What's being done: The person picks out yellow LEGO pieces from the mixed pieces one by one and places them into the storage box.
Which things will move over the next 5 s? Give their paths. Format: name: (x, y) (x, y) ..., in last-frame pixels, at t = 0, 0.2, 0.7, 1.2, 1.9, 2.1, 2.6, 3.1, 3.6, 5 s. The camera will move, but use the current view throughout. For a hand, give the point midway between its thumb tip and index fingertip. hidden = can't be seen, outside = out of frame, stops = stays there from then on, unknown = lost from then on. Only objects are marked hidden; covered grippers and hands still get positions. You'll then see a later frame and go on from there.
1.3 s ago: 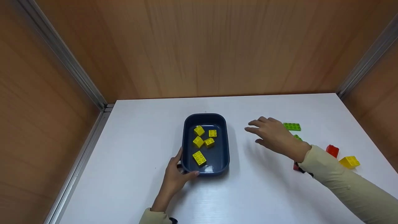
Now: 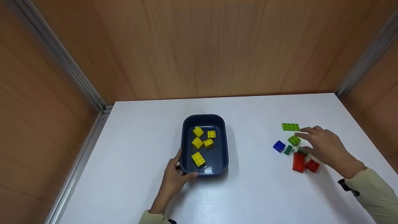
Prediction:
yellow LEGO brick: hidden hidden (345, 165) (345, 165) (347, 162) (347, 162) (347, 161) (343, 153) (318, 140) (251, 132)
right hand: (297, 142) (304, 144) (327, 151) (342, 158) (347, 164) (348, 164) (347, 163) (343, 154) (317, 142) (249, 132)

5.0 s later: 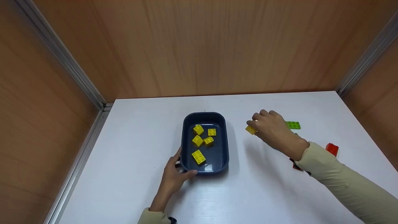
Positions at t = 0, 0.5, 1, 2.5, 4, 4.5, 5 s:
yellow LEGO brick: (252, 129) (241, 131) (228, 134) hidden hidden (209, 153) (209, 153)
right hand: (250, 129) (239, 132) (226, 135) (205, 148) (205, 153) (209, 147) unknown

